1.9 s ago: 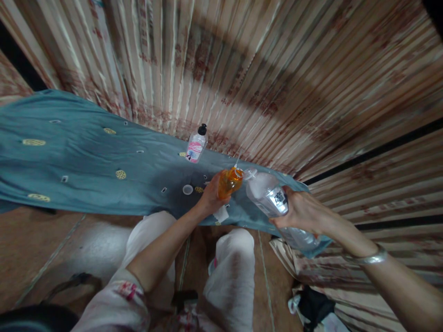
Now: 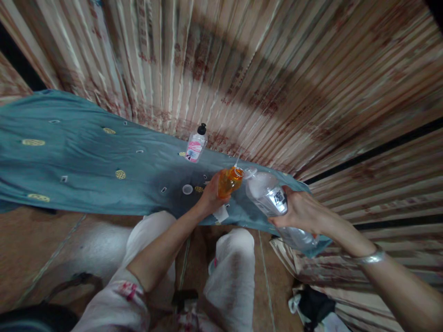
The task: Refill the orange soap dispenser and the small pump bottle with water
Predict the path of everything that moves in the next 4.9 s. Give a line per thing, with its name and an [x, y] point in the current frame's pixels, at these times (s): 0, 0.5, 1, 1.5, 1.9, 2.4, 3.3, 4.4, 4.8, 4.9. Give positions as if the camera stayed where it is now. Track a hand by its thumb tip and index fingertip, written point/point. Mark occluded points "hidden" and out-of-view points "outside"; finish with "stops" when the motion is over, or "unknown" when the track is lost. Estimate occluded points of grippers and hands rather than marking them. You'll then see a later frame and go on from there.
large clear water bottle: [280, 207] [280, 206] [280, 207] [280, 207] [280, 206] [279, 206] [271, 206] [267, 217] stops
right hand: [270, 216]/[275, 202] [269, 217]/[275, 203] [270, 217]/[276, 203] [271, 218]/[277, 204] [270, 217]/[275, 204] [270, 217]/[275, 203] [262, 216]/[269, 203] [258, 227]/[267, 214] stops

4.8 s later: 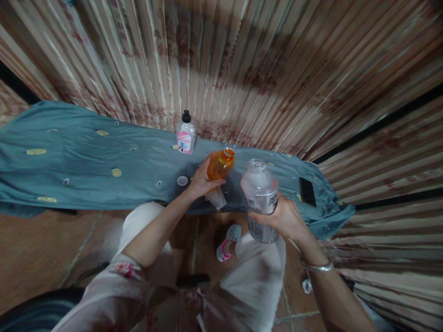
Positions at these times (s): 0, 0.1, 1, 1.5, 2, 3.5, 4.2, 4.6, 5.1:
orange soap dispenser bottle: [220, 165] [220, 165] [220, 166] [221, 172] [223, 171] [229, 171] [232, 171] stops
large clear water bottle: [261, 201] [260, 200] [263, 193] [257, 197] [263, 194] [278, 193] [280, 190] stops
left hand: [227, 181]/[218, 150] [226, 183]/[216, 150] [229, 188]/[219, 148] [229, 190]/[220, 156] [230, 189]/[222, 157] [235, 187]/[227, 156] [237, 187]/[229, 157] stops
right hand: [252, 211]/[261, 199] [250, 212]/[261, 199] [248, 202]/[260, 193] [244, 206]/[255, 183] [254, 205]/[258, 177] [270, 204]/[272, 178] [273, 199]/[275, 175] stops

